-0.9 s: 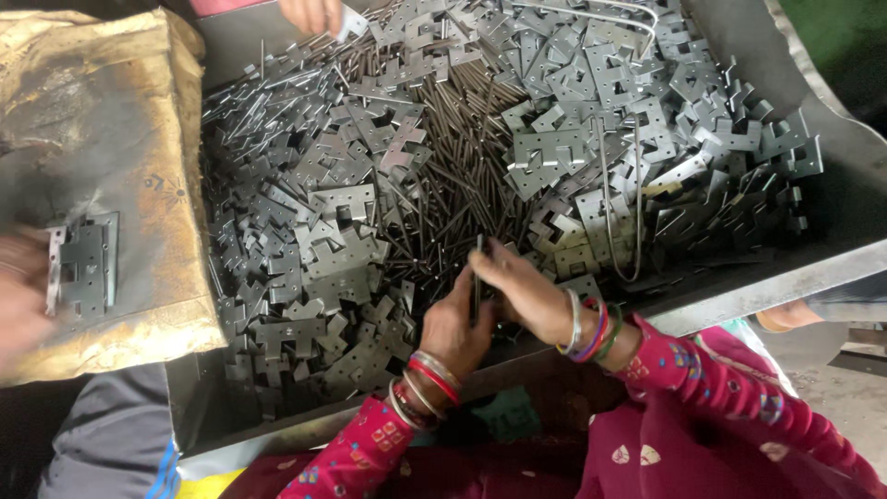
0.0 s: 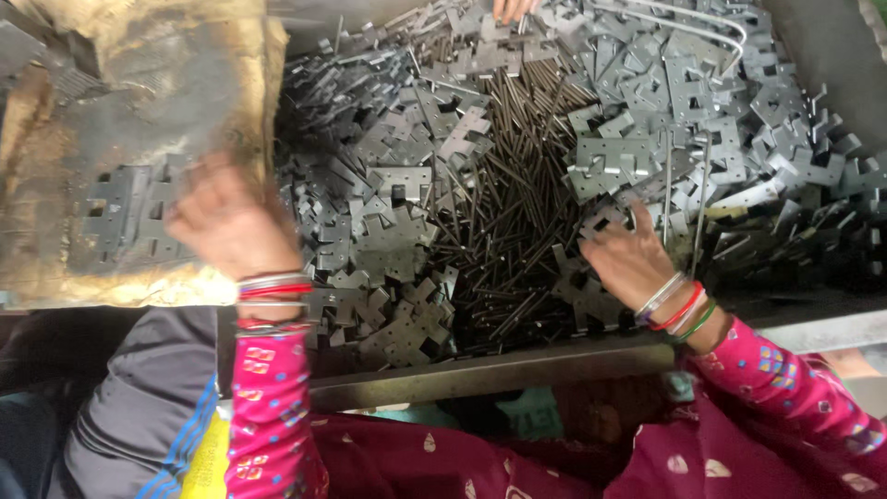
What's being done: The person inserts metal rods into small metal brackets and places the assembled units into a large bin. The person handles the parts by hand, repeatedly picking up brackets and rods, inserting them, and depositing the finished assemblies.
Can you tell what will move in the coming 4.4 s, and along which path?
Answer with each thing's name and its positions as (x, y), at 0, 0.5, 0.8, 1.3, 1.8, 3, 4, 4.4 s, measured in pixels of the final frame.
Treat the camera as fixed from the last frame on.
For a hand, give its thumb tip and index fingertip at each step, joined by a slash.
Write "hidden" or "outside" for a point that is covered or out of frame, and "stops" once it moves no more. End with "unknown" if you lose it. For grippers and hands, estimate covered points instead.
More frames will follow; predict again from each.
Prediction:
assembled metal hinge: (155, 208) (178, 185) hidden hidden hidden hidden hidden hidden
notched metal bracket: (607, 220) (696, 213) (548, 271) (716, 183) (584, 236) (171, 207) stops
notched metal bracket: hidden (409, 218) (427, 223) (449, 192) (569, 238) (186, 205) stops
notched metal bracket: hidden hidden hidden hidden hidden (685, 210) (678, 223) (567, 258)
notched metal bracket: hidden hidden hidden hidden hidden (400, 209) (472, 194) (557, 256)
left hand: (260, 199)/(239, 179) (402, 248)/(405, 239) (420, 266)/(411, 252) (406, 203)/(414, 185) (515, 273)/(510, 240) (397, 237)/(395, 224) (405, 201)/(414, 195) (536, 290)/(526, 252)
right hand: (611, 256)/(596, 252) (691, 177)/(657, 178) (535, 295)/(536, 275) (641, 190)/(631, 192) (527, 273)/(532, 238) (681, 203)/(656, 197) (649, 202)/(638, 204) (523, 267)/(520, 249)

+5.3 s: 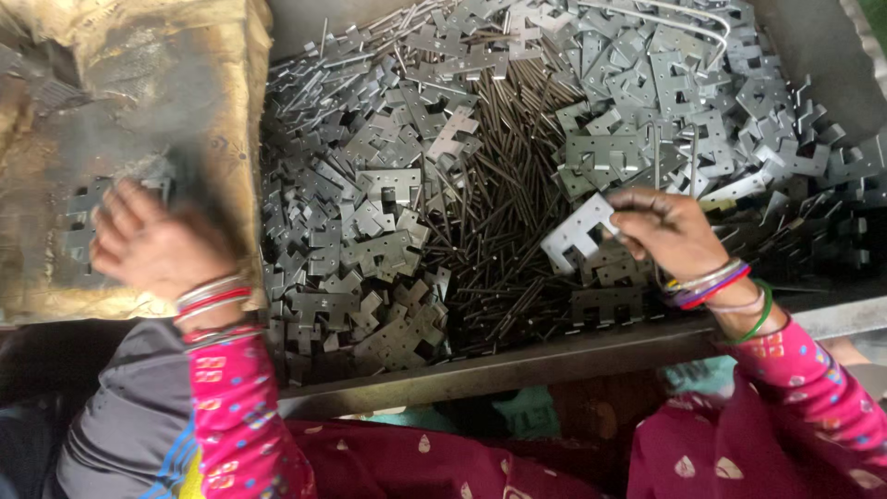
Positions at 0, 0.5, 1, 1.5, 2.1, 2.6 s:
notched metal bracket: (152, 187) (129, 224) stops
notched metal bracket: (147, 189) (124, 226) stops
notched metal bracket: (579, 233) (677, 217) (472, 289) (563, 246) (205, 174) (150, 221)
notched metal bracket: hidden (373, 218) (420, 211) (502, 237) (198, 171) (143, 224)
left hand: (173, 200)/(148, 181) (378, 236)/(377, 224) (414, 224)/(418, 210) (519, 265)/(509, 236) (197, 202)/(184, 189) (395, 236)/(371, 233)
right hand: (619, 220)/(606, 205) (666, 212)/(656, 202) (481, 298)/(484, 287) (559, 229)/(539, 227) (541, 263)/(556, 246) (541, 262)/(547, 249)

